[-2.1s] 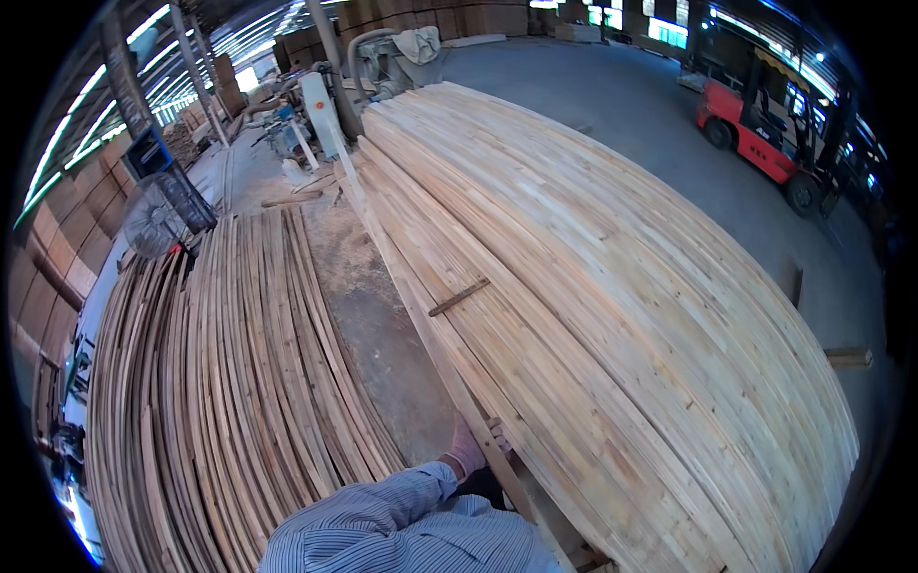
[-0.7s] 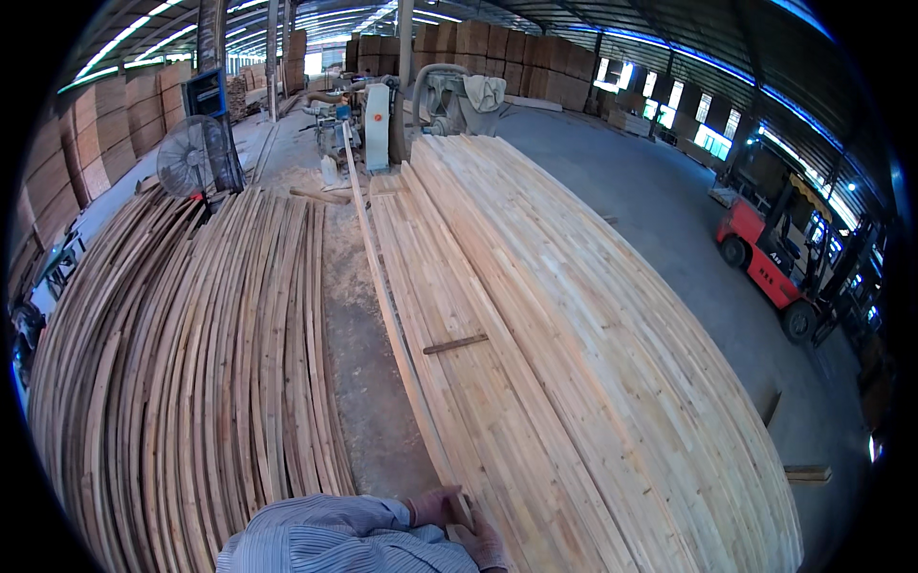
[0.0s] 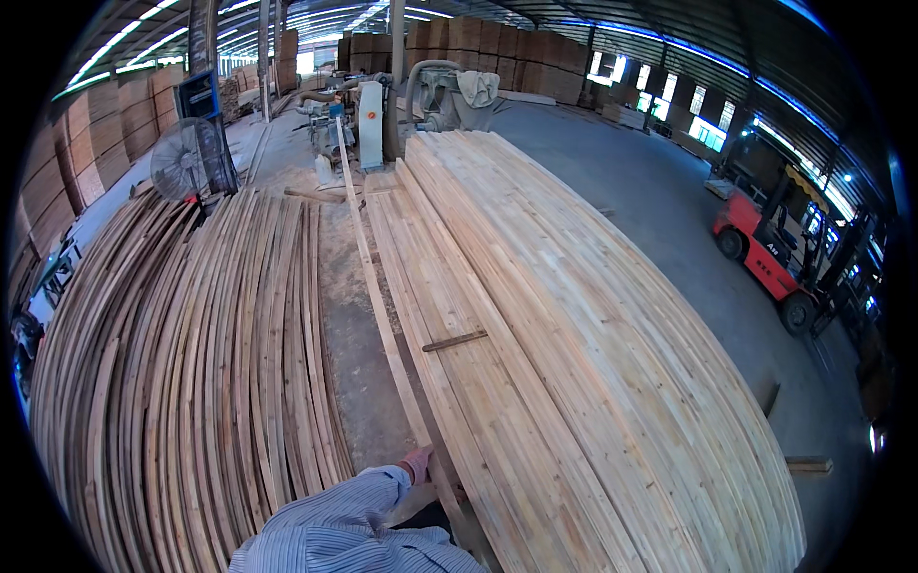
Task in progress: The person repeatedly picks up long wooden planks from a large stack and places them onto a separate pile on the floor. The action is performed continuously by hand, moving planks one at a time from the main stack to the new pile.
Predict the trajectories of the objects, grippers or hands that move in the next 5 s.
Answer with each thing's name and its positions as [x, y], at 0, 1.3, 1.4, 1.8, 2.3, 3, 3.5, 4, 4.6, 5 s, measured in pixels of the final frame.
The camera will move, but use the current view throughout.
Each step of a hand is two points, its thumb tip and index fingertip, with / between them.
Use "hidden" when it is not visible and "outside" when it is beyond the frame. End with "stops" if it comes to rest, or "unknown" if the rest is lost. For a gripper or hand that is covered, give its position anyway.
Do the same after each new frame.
long pale wooden plank: [389, 344] [426, 331] [443, 344] [460, 334] [428, 288] [435, 241] [435, 241] [435, 241] hidden hidden
long pale wooden plank: hidden hidden hidden [564, 411] [570, 432] [566, 507] [513, 560] outside [450, 419] [415, 392]
left hand: [435, 445]/[441, 449] [465, 495]/[474, 506] [471, 520]/[473, 532] [431, 438]/[439, 446] [392, 389]/[405, 405] [447, 438]/[442, 451] [482, 440]/[489, 460] [471, 437]/[485, 457] [456, 451]/[473, 470] [433, 429]/[453, 447]
right hand: outside outside [513, 553]/[515, 567] [478, 486]/[486, 487] [580, 492]/[594, 487] [552, 513]/[553, 514] [507, 546]/[513, 542] outside outside outside

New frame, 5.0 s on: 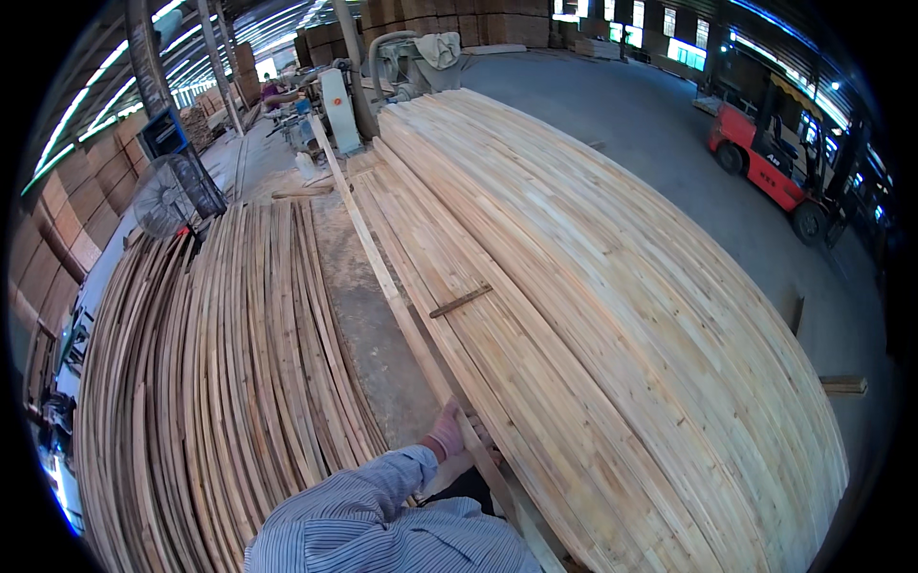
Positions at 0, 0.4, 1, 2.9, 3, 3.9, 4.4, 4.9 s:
long pale wooden plank: [426, 361] [420, 353] [406, 336] [419, 300] [416, 292] [399, 254] [385, 188] [385, 188]
long pale wooden plank: hidden hidden hidden [534, 316] [534, 316] [583, 375] [581, 375] [491, 382]
left hand: [452, 396]/[475, 411] [433, 363]/[451, 372] [477, 445]/[497, 452] [504, 486]/[506, 497] [501, 480]/[504, 490] [411, 375]/[419, 386] [419, 410]/[421, 421] [471, 438]/[473, 447]
right hand: outside outside [529, 533]/[538, 532] [521, 478]/[528, 489] [514, 473]/[521, 483] [617, 449]/[632, 442] [616, 458]/[622, 459] [538, 528]/[544, 527]

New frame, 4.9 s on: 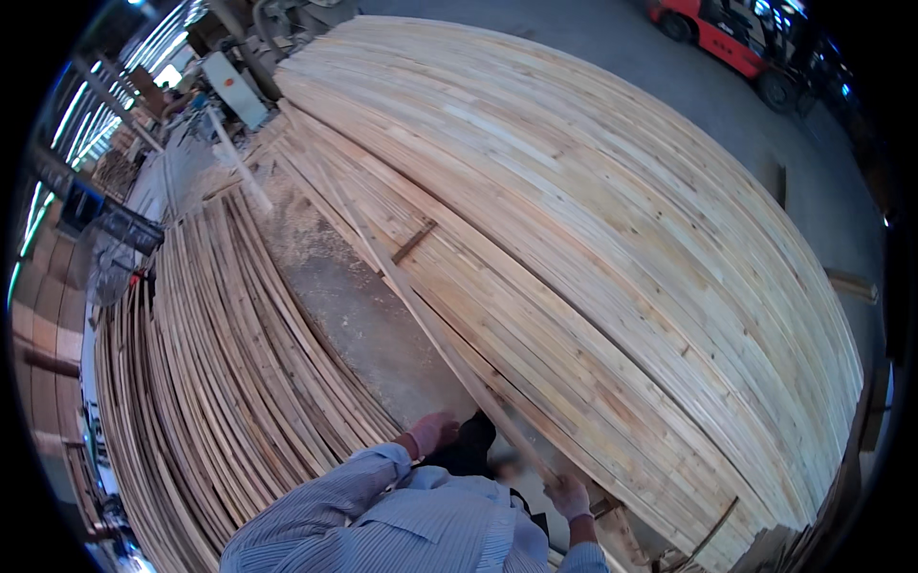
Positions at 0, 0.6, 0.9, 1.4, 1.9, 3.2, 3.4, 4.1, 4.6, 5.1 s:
long pale wooden plank: [448, 351] [404, 347] [401, 347] [352, 329] [324, 324] [440, 444] [501, 487] [547, 518] [364, 389] [323, 354]
left hand: [450, 409]/[456, 416] [500, 421]/[499, 422] [498, 427]/[499, 429] [436, 385]/[439, 392] [453, 417]/[457, 416] [431, 412]/[431, 402] [430, 409]/[425, 394] [427, 399]/[438, 392] [396, 384]/[422, 398] [399, 382]/[430, 389]
right hand: [547, 486]/[554, 481] [552, 520]/[556, 516] [545, 510]/[549, 506] [541, 506]/[548, 503] [530, 501]/[539, 498] [570, 524]/[583, 517] [559, 528]/[578, 517] [558, 538]/[572, 524] [634, 572]/[648, 569] outside

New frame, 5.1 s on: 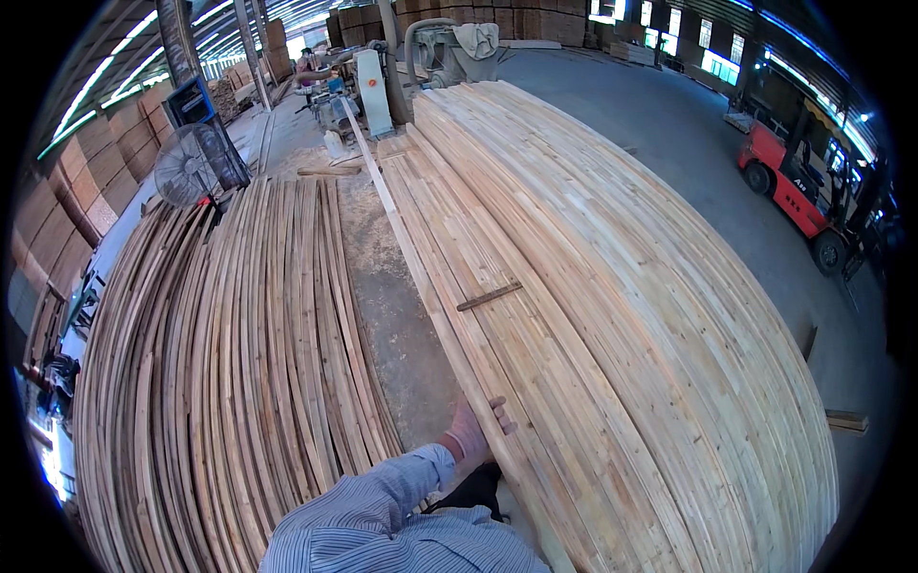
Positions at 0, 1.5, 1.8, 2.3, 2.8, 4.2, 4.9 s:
long pale wooden plank: [442, 329] [475, 285] [490, 259] [495, 199] [495, 199] [495, 199] hidden
long pale wooden plank: hidden [606, 394] [612, 397] [614, 414] [609, 458] [474, 351] [440, 336]
left hand: [475, 387]/[501, 399] [438, 346]/[449, 356] [414, 346]/[429, 357] [431, 401]/[430, 414] [472, 412]/[473, 425] [518, 451]/[522, 456] [465, 378]/[477, 384]
right hand: outside [590, 477]/[601, 477] [618, 449]/[634, 446] [631, 444]/[631, 446] [610, 460]/[610, 459] outside outside

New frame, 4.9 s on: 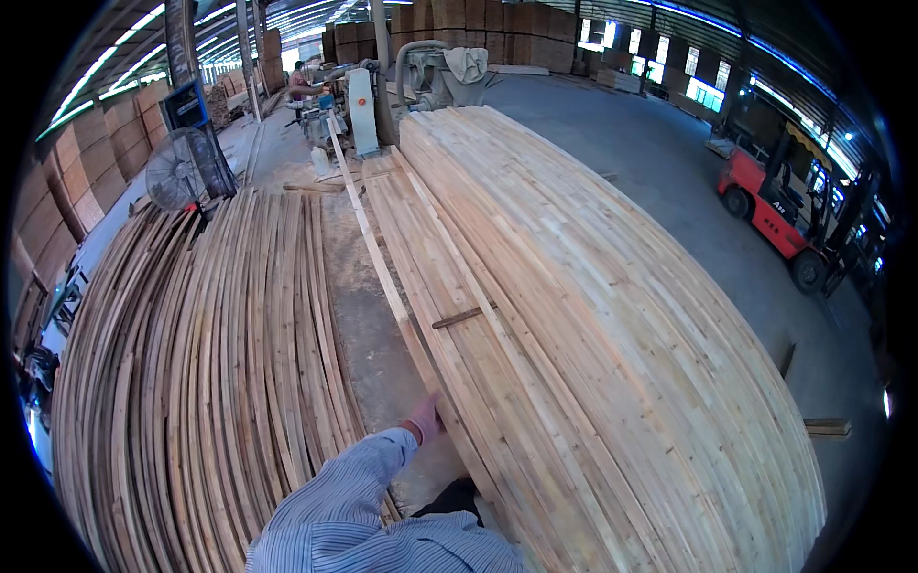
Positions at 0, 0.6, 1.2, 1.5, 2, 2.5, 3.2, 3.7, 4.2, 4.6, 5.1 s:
long pale wooden plank: [416, 351] [418, 347] [414, 348] [426, 337] [426, 328] [429, 334] [421, 268] hidden hidden hidden hidden
long pale wooden plank: [502, 337] [502, 337] [502, 337] [502, 337] [502, 337] [502, 337] [502, 337] [569, 485] [563, 495] [550, 496] [528, 454]
left hand: [439, 391]/[451, 397] [485, 471]/[492, 478] [495, 491]/[503, 498] [493, 458]/[500, 467] [455, 383]/[462, 389] [494, 488]/[499, 495] [458, 453]/[456, 462] [531, 412]/[515, 431] [533, 411]/[521, 419] [506, 424]/[509, 428] [520, 440]/[513, 450]
right hand: outside outside outside outside outside [502, 481]/[509, 484] [523, 553]/[522, 557] outside outside outside outside

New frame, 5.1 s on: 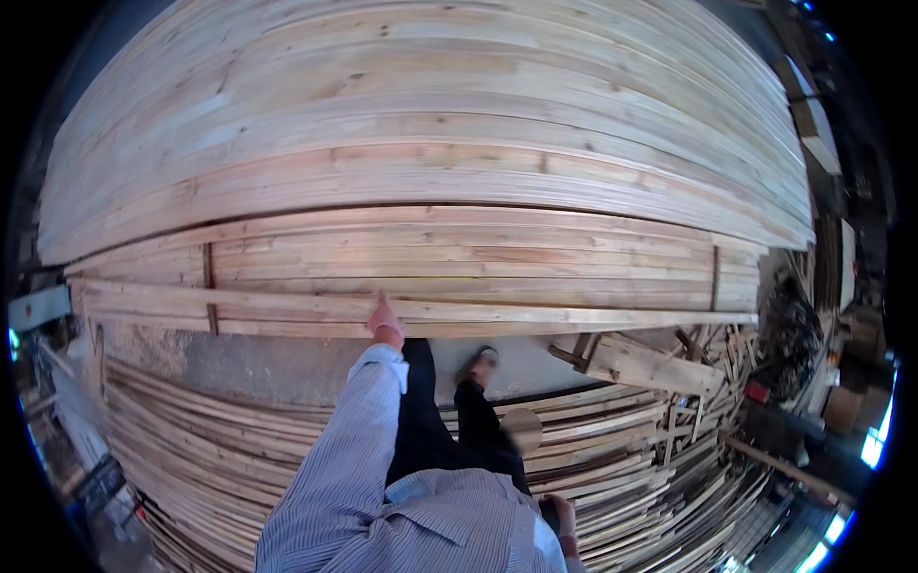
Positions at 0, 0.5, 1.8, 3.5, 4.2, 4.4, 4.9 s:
long pale wooden plank: [402, 311] [328, 342] [220, 438] [195, 460] [158, 407] [125, 404] [125, 404]
left hand: [381, 299]/[392, 304] [404, 322]/[406, 320] [266, 436]/[279, 420] [419, 414]/[430, 404] [238, 402]/[225, 415] [287, 320]/[285, 318] [340, 227]/[352, 235]
right hand: [543, 501]/[546, 495] [582, 443]/[597, 423] [669, 399]/[675, 383] [461, 425]/[462, 400] [571, 428]/[579, 414] [556, 434]/[564, 422] [529, 498]/[533, 491]

